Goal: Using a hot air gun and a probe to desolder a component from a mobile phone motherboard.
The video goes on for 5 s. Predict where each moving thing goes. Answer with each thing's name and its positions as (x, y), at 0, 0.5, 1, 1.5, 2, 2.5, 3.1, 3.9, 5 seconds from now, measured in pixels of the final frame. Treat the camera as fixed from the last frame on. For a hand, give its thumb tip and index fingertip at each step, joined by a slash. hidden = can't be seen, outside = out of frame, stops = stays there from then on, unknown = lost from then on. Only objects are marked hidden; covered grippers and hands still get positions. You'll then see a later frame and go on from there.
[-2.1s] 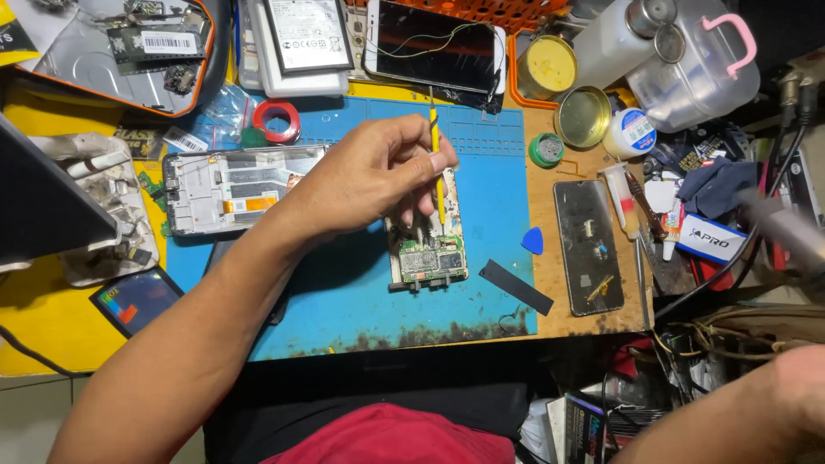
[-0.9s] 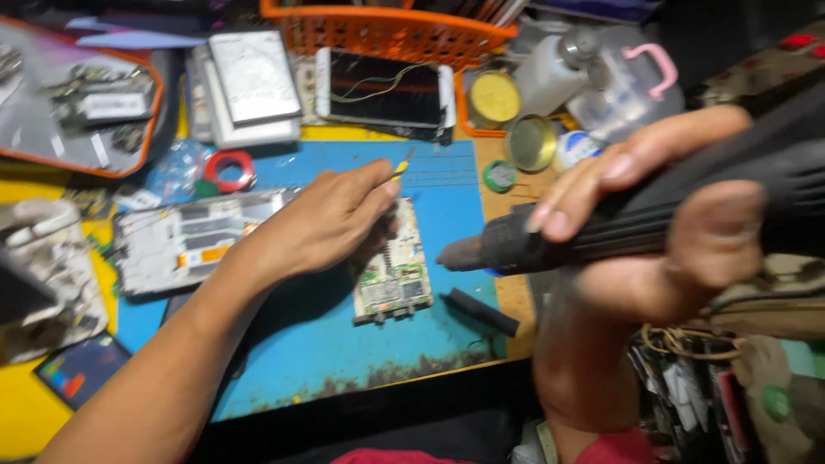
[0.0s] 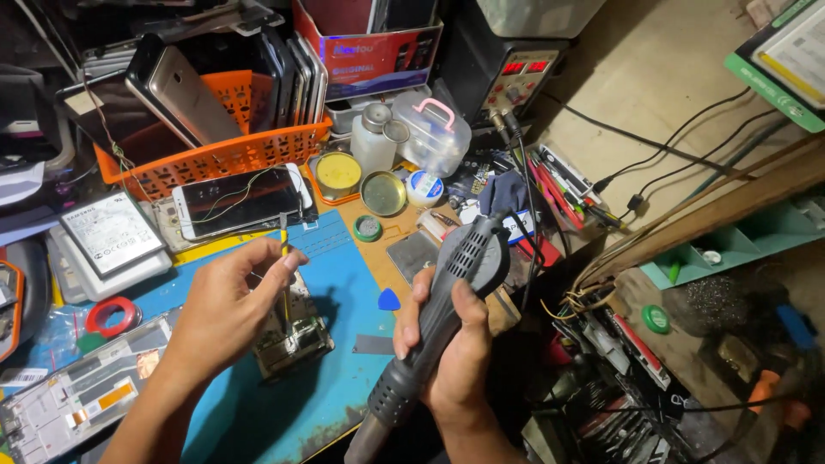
black hot air gun: (438, 316) (521, 319) (527, 385) (512, 392) (519, 388) (535, 381) (534, 382) (530, 358) (538, 160)
yellow-handled metal probe: (285, 273) (275, 279) (337, 283) (321, 281) (313, 280) (313, 279) (305, 284) (304, 287) (297, 292)
left hand: (297, 256)/(284, 290) (278, 267)/(294, 270) (306, 283)/(335, 280) (283, 269)/(310, 273) (277, 269)/(308, 270) (273, 272)/(309, 268) (264, 274)/(298, 271) (272, 272)/(303, 277) (258, 267)/(293, 278)
right hand: (461, 286)/(422, 298) (560, 311)/(573, 251) (553, 387)/(573, 355) (537, 404)/(543, 380) (510, 385)/(541, 371) (554, 394)/(554, 371) (578, 401)/(562, 364) (564, 348)/(567, 309) (545, 113)/(537, 108)

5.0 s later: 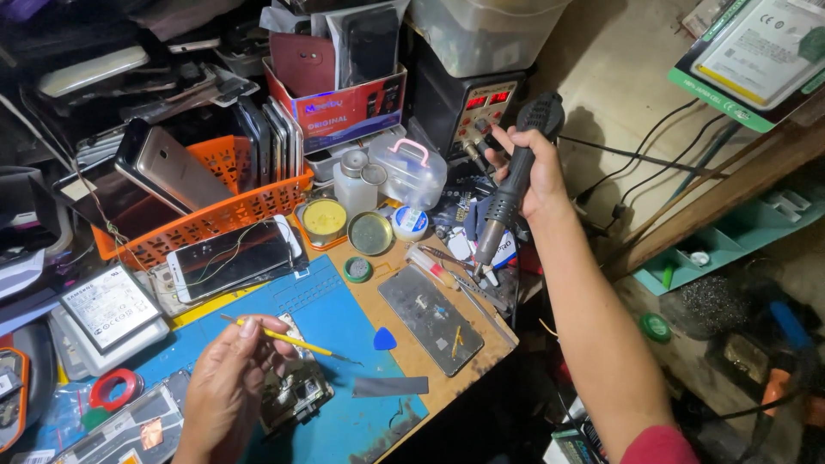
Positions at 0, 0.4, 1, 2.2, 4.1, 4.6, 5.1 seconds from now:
black hot air gun: (516, 183) (515, 181) (513, 181) (490, 361) (410, 300) (328, 306) (332, 296)
yellow-handled metal probe: (290, 340) (289, 340) (283, 339) (311, 339) (231, 332) (245, 336) (255, 339)
left hand: (249, 321)/(285, 327) (251, 321)/(284, 327) (244, 318)/(277, 326) (286, 330)/(329, 321) (228, 312)/(219, 333) (243, 320)/(244, 331) (247, 327)/(259, 330)
right hand: (514, 139)/(508, 134) (510, 141)/(504, 134) (510, 141)/(504, 134) (520, 353)/(532, 383) (405, 301)/(423, 311) (326, 298)/(330, 275) (327, 266)/(327, 266)

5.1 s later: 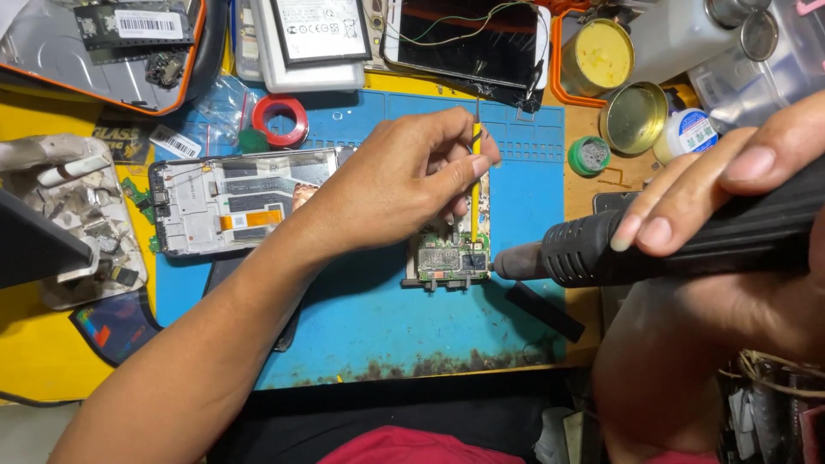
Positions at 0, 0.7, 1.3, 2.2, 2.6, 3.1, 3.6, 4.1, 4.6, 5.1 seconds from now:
black hot air gun: (735, 238) (717, 230) (721, 239) (718, 238) (715, 236) (717, 233) (720, 235) (720, 237) stops
yellow-handled metal probe: (476, 183) (472, 179) (475, 183) (479, 183) (475, 167) (448, 155) (447, 155) (451, 150) stops
left hand: (478, 161)/(484, 174) (482, 154)/(489, 161) (486, 158)/(488, 167) (489, 160)/(498, 163) (486, 142)/(497, 144) (464, 136)/(464, 120) (461, 133)/(457, 132) (475, 127)/(451, 138) stops
right hand: outside/(749, 179) (820, 177)/(738, 167) outside/(738, 192) (807, 199)/(731, 186) (805, 201)/(726, 185) (807, 199)/(729, 187) (812, 201)/(733, 188) (807, 200)/(732, 192) (797, 195)/(725, 185) (788, 211)/(718, 192)

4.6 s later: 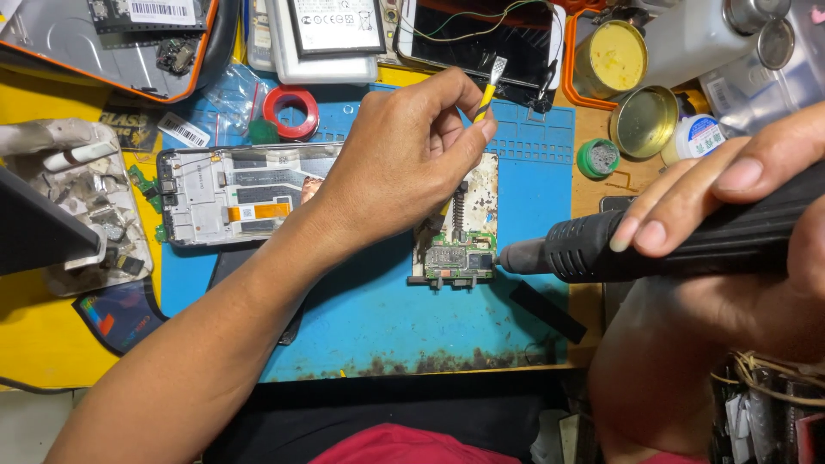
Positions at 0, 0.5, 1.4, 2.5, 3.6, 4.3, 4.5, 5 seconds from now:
black hot air gun: (735, 238) (733, 243) (728, 246) (726, 241) (719, 257) (763, 284) (780, 278) (781, 281)
yellow-handled metal probe: (468, 148) (469, 149) (493, 171) (494, 174) (485, 148) (442, 148) (425, 150) (432, 153)
left hand: (491, 128)/(466, 131) (493, 127)/(470, 130) (513, 154)/(481, 159) (507, 156)/(476, 165) (507, 118)/(471, 135) (460, 132)/(457, 91) (438, 137)/(435, 74) (439, 152)/(449, 73)
right hand: (819, 202)/(745, 190) (811, 217)/(738, 196) (811, 212)/(742, 198) (808, 210)/(739, 193) (798, 238)/(734, 212) outside/(759, 221) outside/(746, 232) outside/(750, 249)

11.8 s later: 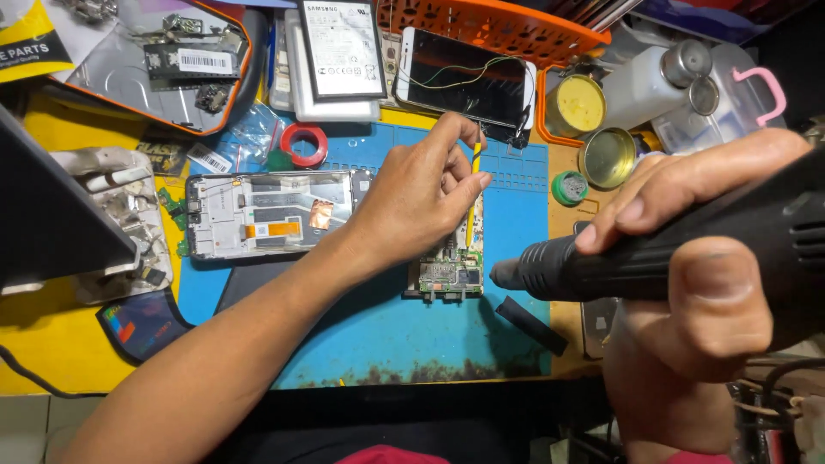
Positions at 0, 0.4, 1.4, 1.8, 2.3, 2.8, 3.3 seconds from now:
black hot air gun: (677, 249) (734, 294) (731, 323) (730, 338) (742, 349) (748, 346) (735, 332)
right hand: (708, 240)/(658, 212) (726, 271)/(674, 232) (780, 306)/(699, 278) (757, 311)/(693, 289) (782, 335)/(703, 302) (788, 338)/(719, 310) (793, 326)/(714, 296)

